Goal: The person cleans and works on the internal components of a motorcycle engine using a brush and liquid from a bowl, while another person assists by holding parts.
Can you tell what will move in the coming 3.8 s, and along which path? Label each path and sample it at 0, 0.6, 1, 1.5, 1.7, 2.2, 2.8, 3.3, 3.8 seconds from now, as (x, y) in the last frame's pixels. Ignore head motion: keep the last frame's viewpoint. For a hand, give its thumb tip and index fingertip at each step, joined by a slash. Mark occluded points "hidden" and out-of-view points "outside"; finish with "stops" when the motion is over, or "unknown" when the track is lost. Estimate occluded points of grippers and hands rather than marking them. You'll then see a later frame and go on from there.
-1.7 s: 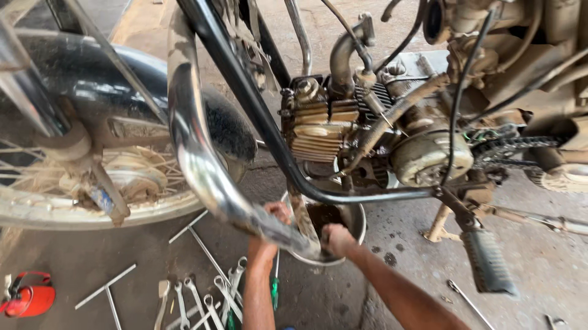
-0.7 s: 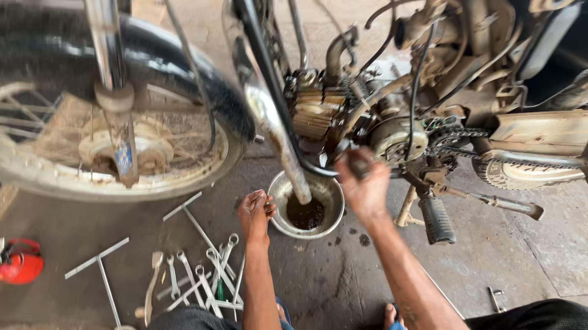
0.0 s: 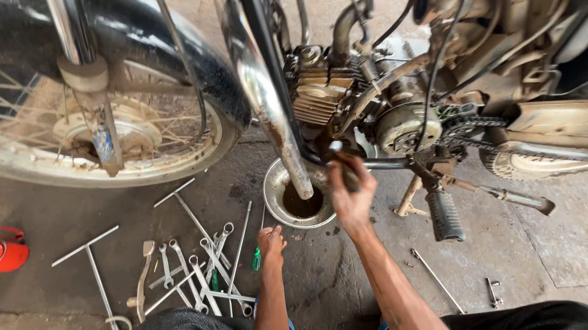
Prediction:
round steel bowl: (301, 193) (310, 191) (328, 196) (330, 201) stops
wooden-handled paint brush: (342, 163) (351, 213) (336, 219) (332, 224) (333, 225) (413, 160) (449, 87) (365, 151) (379, 150)
left hand: (281, 226)/(275, 226) (297, 223)/(292, 222) (321, 238)/(313, 231) (328, 245)/(325, 245) (303, 234)/(286, 233) (192, 133)/(163, 129) (316, 19)/outside (312, 21)/outside (306, 16)/(298, 3)
right hand: (336, 165)/(338, 154) (348, 215)/(349, 209) (333, 223)/(337, 215) (333, 229)/(332, 216) (336, 230)/(333, 219) (405, 165)/(401, 154) (438, 89)/(435, 87) (370, 147)/(366, 140) (376, 157)/(373, 147)

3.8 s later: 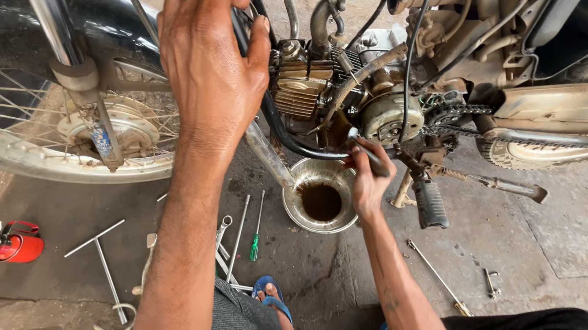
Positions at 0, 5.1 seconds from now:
wooden-handled paint brush: (360, 147) (307, 124)
left hand: (255, 24)/(240, 15) (239, 33)/(230, 31)
right hand: (357, 153)/(354, 144) (295, 127)/(298, 127)

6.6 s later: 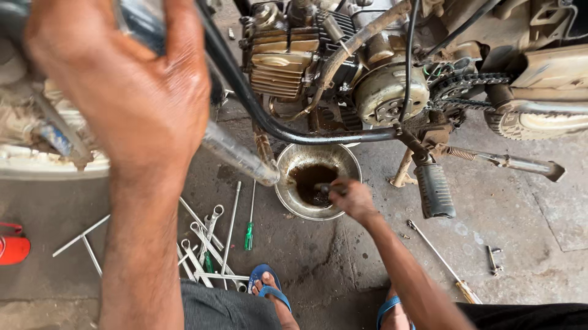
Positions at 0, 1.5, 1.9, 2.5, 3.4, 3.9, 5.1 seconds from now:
round steel bowl: (318, 180) (318, 180) (318, 180) (318, 180) (302, 172) (275, 209) (275, 209)
wooden-handled paint brush: (330, 189) (347, 191) (330, 202) (333, 208) (309, 195) (309, 195) hidden
black rubber fuel hose: (409, 53) (409, 53) (409, 53) (409, 53) (409, 53) (409, 53) (385, 5)
right hand: (334, 196)/(331, 187) (352, 196)/(353, 189) (330, 216)/(329, 210) (344, 205)/(335, 190) (324, 199)/(326, 197) (334, 195)/(331, 194) (315, 22)/(308, 11)

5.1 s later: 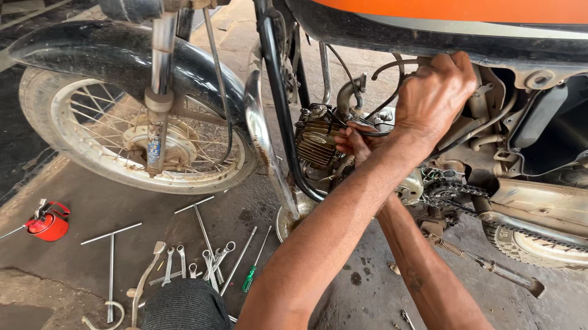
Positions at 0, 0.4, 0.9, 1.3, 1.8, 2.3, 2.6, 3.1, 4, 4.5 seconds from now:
black rubber fuel hose: (390, 131) (401, 121) (394, 118) (392, 117) (389, 117) (392, 114) (391, 113) (391, 112) (401, 112) (404, 116)
left hand: (442, 66)/(444, 49) (379, 199)/(368, 186) (329, 272)/(331, 269) (331, 276)/(334, 269) (332, 281)/(333, 275) (334, 280)/(335, 274) (334, 280)/(335, 272) (332, 282)/(335, 273) (334, 281)/(337, 275) (335, 278)/(335, 272)
right hand: (352, 129)/(349, 122) (351, 120)/(348, 116) (344, 116)/(342, 116) (340, 117)/(338, 116) (338, 122)/(336, 122) (338, 119)/(336, 120) (337, 119)/(336, 119) (339, 118)/(336, 119) (350, 112)/(350, 111) (353, 116)/(351, 115)

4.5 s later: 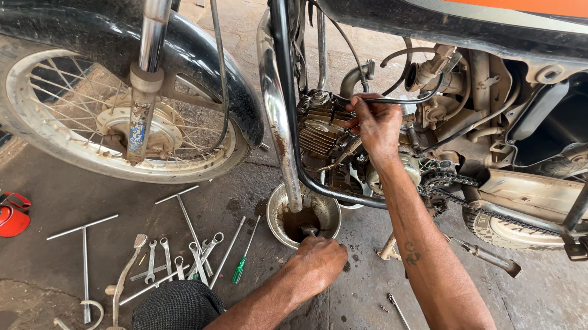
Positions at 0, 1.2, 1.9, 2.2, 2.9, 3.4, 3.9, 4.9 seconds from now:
wooden-handled paint brush: (311, 235) (297, 236) (303, 233) (306, 235) (311, 233) (313, 233) (315, 232) (319, 191)
black rubber fuel hose: (407, 102) (411, 98) (407, 110) (399, 106) (394, 107) (389, 100) (388, 98) (410, 122)
left hand: (333, 267)/(333, 261) (327, 273)/(328, 264) (327, 271)/(329, 263) (328, 273)/(329, 267) (326, 274)/(326, 272) (326, 274)/(326, 271) (326, 273)/(323, 273) (283, 236)/(278, 236)
right hand: (353, 101)/(351, 100) (364, 99)/(360, 99) (363, 120)/(359, 118) (348, 111)/(344, 109) (345, 121)/(342, 122) (338, 115)/(333, 118) (336, 117)/(332, 118) (369, 131)/(366, 128)

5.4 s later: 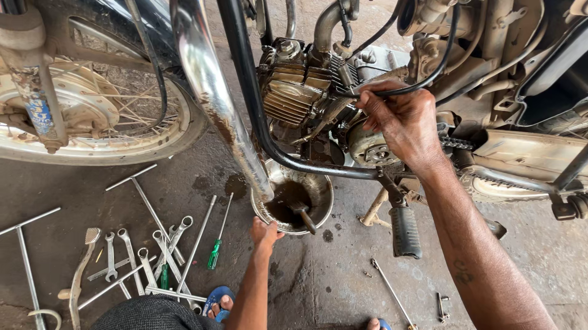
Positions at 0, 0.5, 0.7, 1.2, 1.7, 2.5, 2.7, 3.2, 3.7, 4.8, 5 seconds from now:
round steel bowl: (292, 195) (301, 200) (304, 200) (308, 203) (309, 200) (316, 201) stops
wooden-handled paint brush: (304, 215) (304, 215) (304, 215) (304, 215) (304, 215) (304, 215) (304, 215) (403, 260) (382, 254) (367, 241) (367, 241)
black rubber fuel hose: (427, 82) (454, 89) (453, 95) (455, 88) (443, 93) (441, 98) (455, 103) (448, 87) (449, 70) (455, 91) (444, 90)
left hand: (275, 221)/(268, 218) (283, 225)/(277, 222) (286, 225)/(280, 223) (289, 228)/(284, 225) (291, 228)/(286, 223) (295, 227)/(291, 235) (302, 225)/(297, 230) (352, 243)/(337, 249) (344, 270)/(335, 257) (374, 184)/(363, 181) (446, 85)/(424, 85)
right hand: (365, 95)/(361, 92) (402, 96)/(397, 95) (401, 110)/(398, 108) (399, 107)/(394, 103) (398, 119)/(395, 118) (396, 116)/(393, 111) (411, 118)/(405, 114) (400, 115)/(390, 109) (387, 99)/(381, 95) (422, 114)/(418, 115) (413, 119)/(408, 118)

